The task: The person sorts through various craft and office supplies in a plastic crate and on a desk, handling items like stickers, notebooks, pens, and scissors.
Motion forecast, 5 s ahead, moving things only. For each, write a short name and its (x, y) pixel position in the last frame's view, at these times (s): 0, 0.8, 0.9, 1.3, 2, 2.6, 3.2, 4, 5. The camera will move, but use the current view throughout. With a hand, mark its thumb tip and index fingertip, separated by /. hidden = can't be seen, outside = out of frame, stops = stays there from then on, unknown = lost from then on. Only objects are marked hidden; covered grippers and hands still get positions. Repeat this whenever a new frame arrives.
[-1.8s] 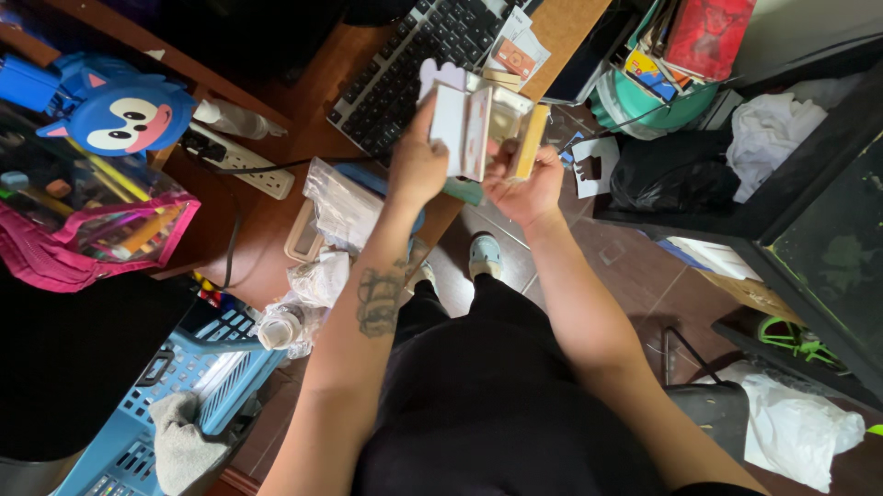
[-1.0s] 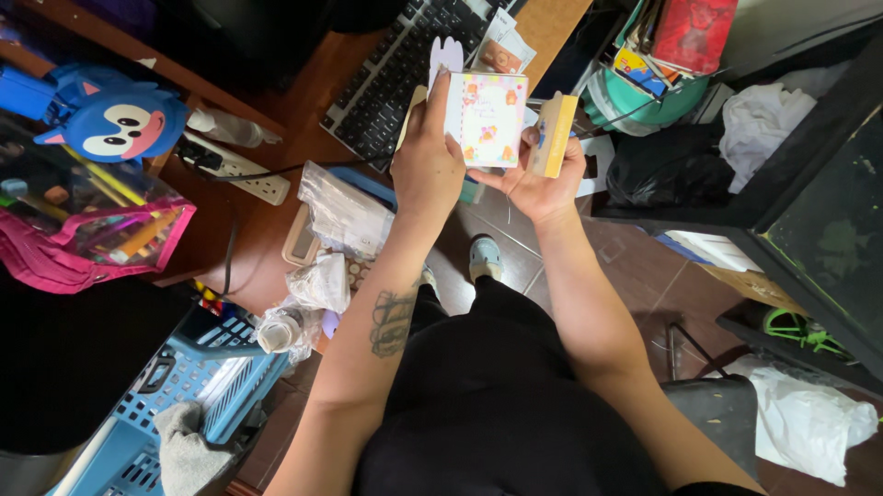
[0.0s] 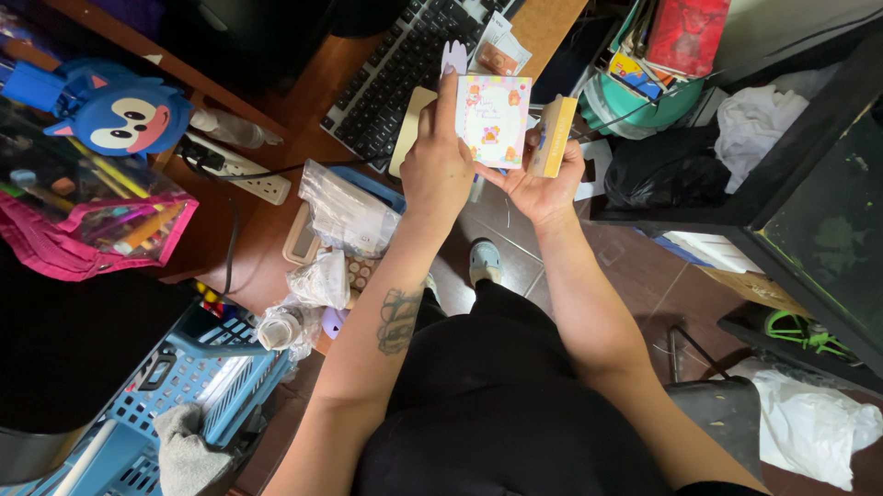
small colorful spiral notebook: (486, 121) (476, 125) (477, 125) (479, 121) (478, 116) (485, 115) (482, 115) (469, 115) (477, 125)
small yellow memo pad: (553, 136) (538, 141) (538, 142) (538, 138) (548, 134) (546, 134) (547, 139) (532, 141) (514, 125)
left hand: (459, 143)/(447, 71) (492, 161)/(446, 80) (496, 160)/(445, 79) (494, 158)/(446, 78) (470, 146)/(425, 70) (458, 140)/(431, 68) (458, 143)/(432, 70) (493, 141)/(437, 74) (459, 150)/(427, 88)
right hand: (559, 138)/(537, 139) (545, 148)/(525, 148) (545, 149)/(528, 150) (544, 144)/(518, 134) (555, 139)/(537, 141) (549, 141)/(533, 139) (553, 142)/(532, 143) (541, 142)/(523, 146) (505, 145)/(501, 126)

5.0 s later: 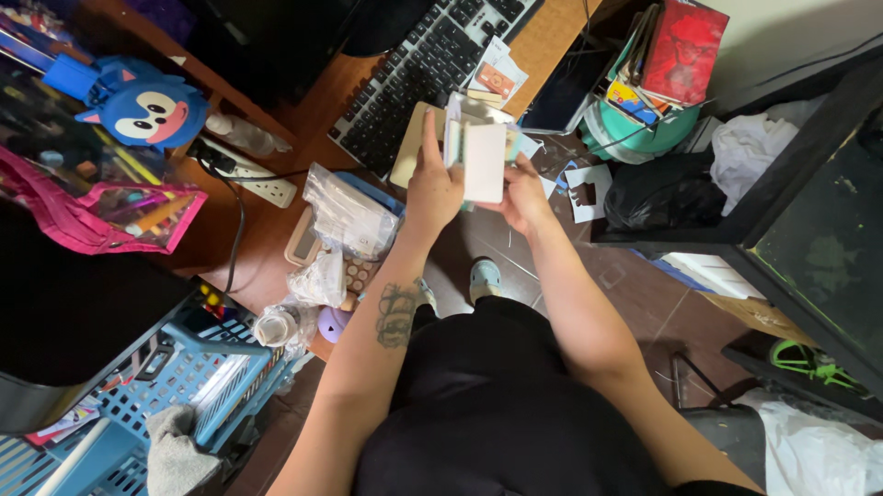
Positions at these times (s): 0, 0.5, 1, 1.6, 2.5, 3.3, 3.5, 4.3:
small colorful spiral notebook: (472, 145) (482, 159) (520, 188) (532, 197) (453, 159) (455, 170) (473, 161) (531, 179)
box of colored pencils: (463, 197) (463, 197) (454, 180) (447, 155) (408, 116) (381, 123) (384, 116) (362, 133)
cream square pad: (414, 143) (414, 143) (414, 143) (414, 143) (414, 143) (414, 143) (414, 143) (451, 131)
left hand: (454, 167)/(425, 109) (501, 208)/(472, 163) (462, 212)/(430, 172) (471, 190)/(420, 140) (391, 122)/(390, 107) (362, 134)/(346, 116) (387, 124)/(375, 99) (435, 139)/(422, 133)
right hand: (499, 164)/(495, 147) (494, 168)/(488, 160) (534, 187)/(542, 174) (548, 195)/(555, 180) (468, 149)/(474, 145) (478, 160)/(484, 157) (497, 153)/(504, 145) (560, 182)/(567, 170)

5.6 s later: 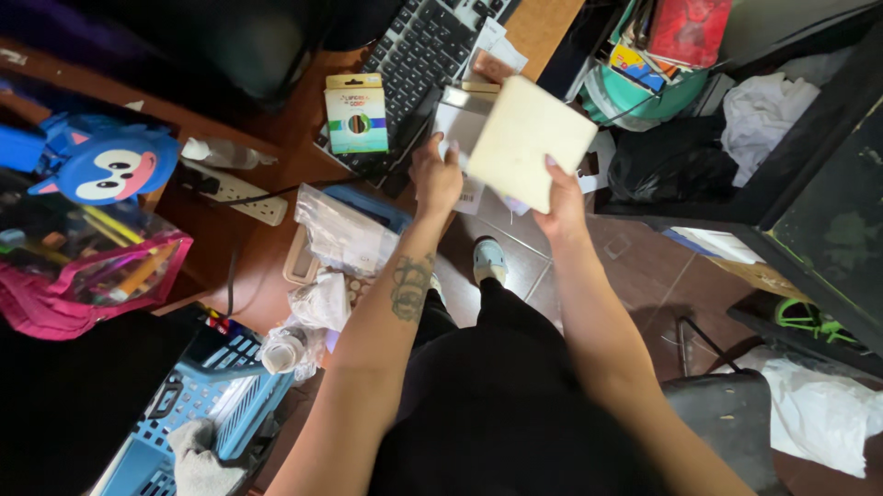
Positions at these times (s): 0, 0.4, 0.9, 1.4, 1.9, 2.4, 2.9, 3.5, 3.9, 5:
small colorful spiral notebook: (516, 204) (541, 211) (534, 212) hidden hidden hidden hidden hidden hidden hidden
small yellow memo pad: hidden hidden hidden hidden (526, 99) (408, 153) (414, 180) (414, 180) hidden hidden
cream square pad: (530, 143) (562, 156) (557, 155) (482, 130) (436, 145) (416, 153) (416, 153) (416, 153) (416, 153) hidden
white notepad in clear wrap: (459, 138) (463, 142) (469, 143) (465, 198) hidden hidden hidden hidden hidden hidden
left hand: (459, 147)/(441, 133) (483, 203)/(463, 144) (481, 196)/(459, 139) (429, 172)/(422, 141) (460, 210)/(453, 175) (433, 232)/(423, 205) (297, 373)/(286, 357) outside outside outside/(94, 489)
right hand: (546, 159)/(547, 143) (577, 173)/(579, 153) (575, 170)/(568, 154) (499, 136)/(504, 122) (522, 114)/(528, 102) (424, 165)/(422, 131) (280, 283)/(265, 275) outside outside (103, 472)/(61, 460)

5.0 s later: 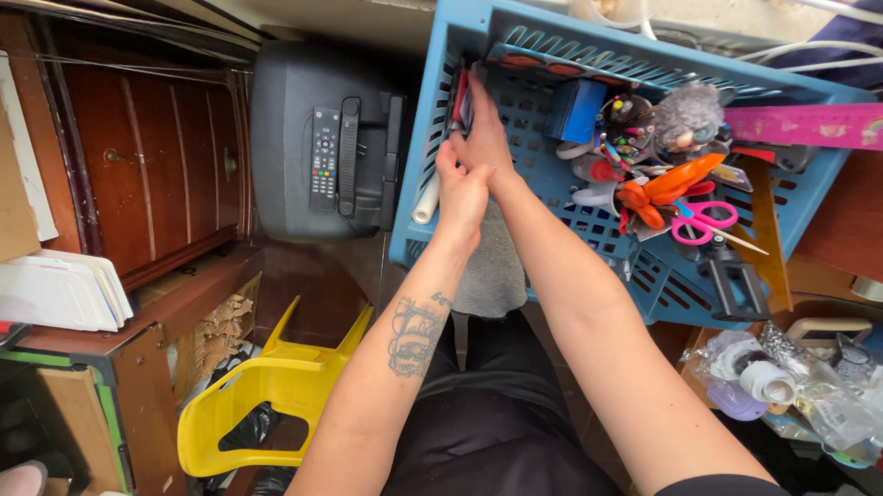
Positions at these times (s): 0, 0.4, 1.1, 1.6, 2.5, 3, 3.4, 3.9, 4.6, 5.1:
stack of cards with red wallet: (461, 99) (473, 82) (493, 177) (512, 195) (477, 316) (351, 298) (348, 292) (382, 310) (537, 478) (512, 431)
white paper roll: (429, 197) (429, 197) (429, 197) (429, 197) (429, 197) (429, 197) (420, 220) (446, 243) (636, 377) (564, 348)
left hand: (488, 169)/(452, 139) (492, 167)/(453, 140) (465, 146)/(495, 142) (494, 213)/(487, 170) (470, 304)/(499, 264) (341, 298)/(358, 222) (339, 288)/(355, 215) (375, 301)/(394, 229) (522, 460)/(554, 405) (502, 423)/(515, 388)
right hand: (459, 130)/(475, 72) (463, 103)/(488, 54) (510, 205)/(496, 179) (587, 220)/(612, 177) (479, 297)/(466, 266) (483, 205)/(476, 178) (445, 257)/(415, 220) (455, 267)/(443, 253) (678, 419)/(695, 408) (591, 369)/(597, 365)

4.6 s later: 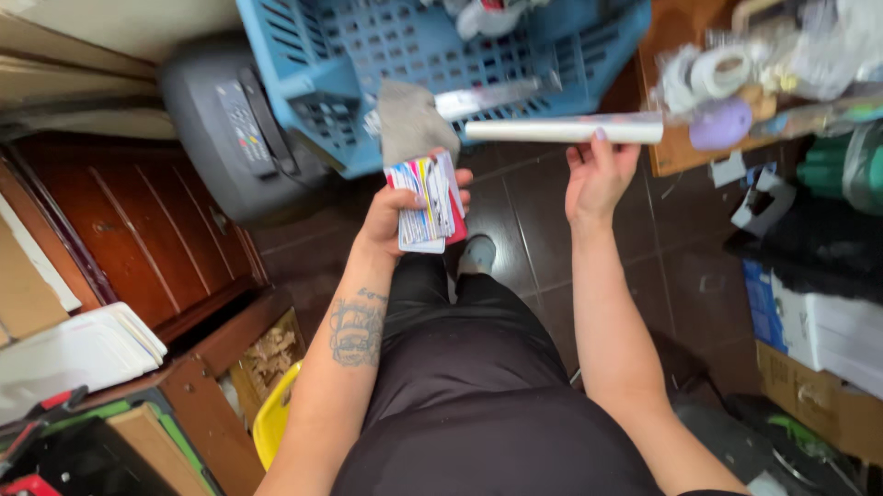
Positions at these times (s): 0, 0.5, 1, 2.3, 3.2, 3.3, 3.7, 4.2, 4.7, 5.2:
stack of cards with red wallet: (425, 201) (455, 247) (456, 227) (725, 192) outside outside outside outside stops
white paper roll: (563, 131) (527, 186) hidden hidden hidden hidden hidden hidden hidden hidden
left hand: (417, 201)/(444, 148) (460, 247)/(473, 219) (458, 221)/(476, 201) (752, 202)/(760, 183) outside outside outside (756, 117)/(769, 77) (488, 139)/(468, 111) (455, 113)/(436, 85)
right hand: (601, 133)/(619, 118) (558, 188)/(568, 186) (493, 140)/(501, 131) (741, 217)/(759, 204) outside outside outside (786, 88)/(783, 80) (505, 138)/(504, 126) (470, 103)/(472, 93)

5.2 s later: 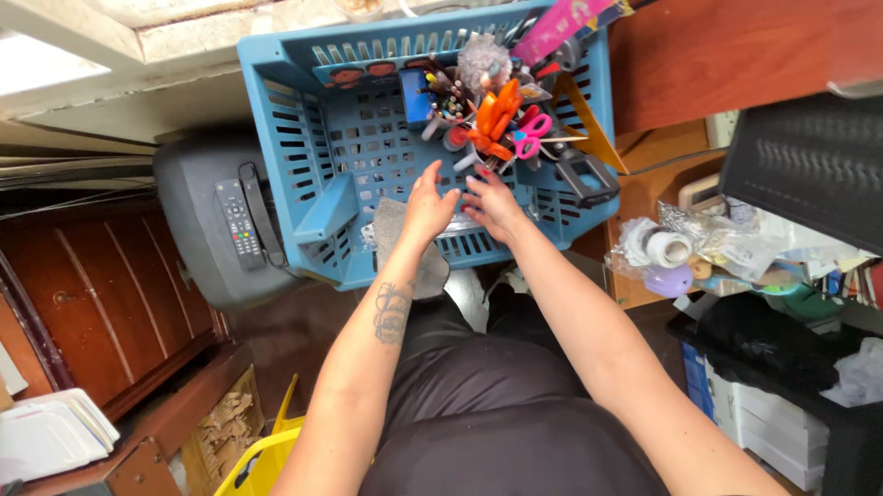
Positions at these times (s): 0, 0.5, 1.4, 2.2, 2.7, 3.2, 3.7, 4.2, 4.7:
cup of orange and pink scissors: (502, 127) (513, 152) (499, 161) (597, 248) (731, 316) (733, 322) (718, 289) (721, 274) (715, 240)
small clear bottle with red cap: (457, 138) (469, 151) (461, 183) (547, 201) (690, 255) (701, 262) hidden hidden hidden
left hand: (456, 193)/(436, 162) (471, 173)/(474, 142) (458, 180)/(470, 162) (546, 208)/(556, 188) (701, 260)/(705, 251) (704, 270)/(713, 261) (696, 250)/(710, 237) (692, 240)/(700, 218) (680, 224)/(685, 206)
right hand: (471, 181)/(472, 169) (481, 171)/(470, 174) (492, 187)/(503, 174) (574, 264)/(587, 247) (675, 325)/(697, 310) (690, 334)/(698, 324) (676, 304)/(685, 297) (685, 286)/(696, 275) (682, 262)/(686, 250)

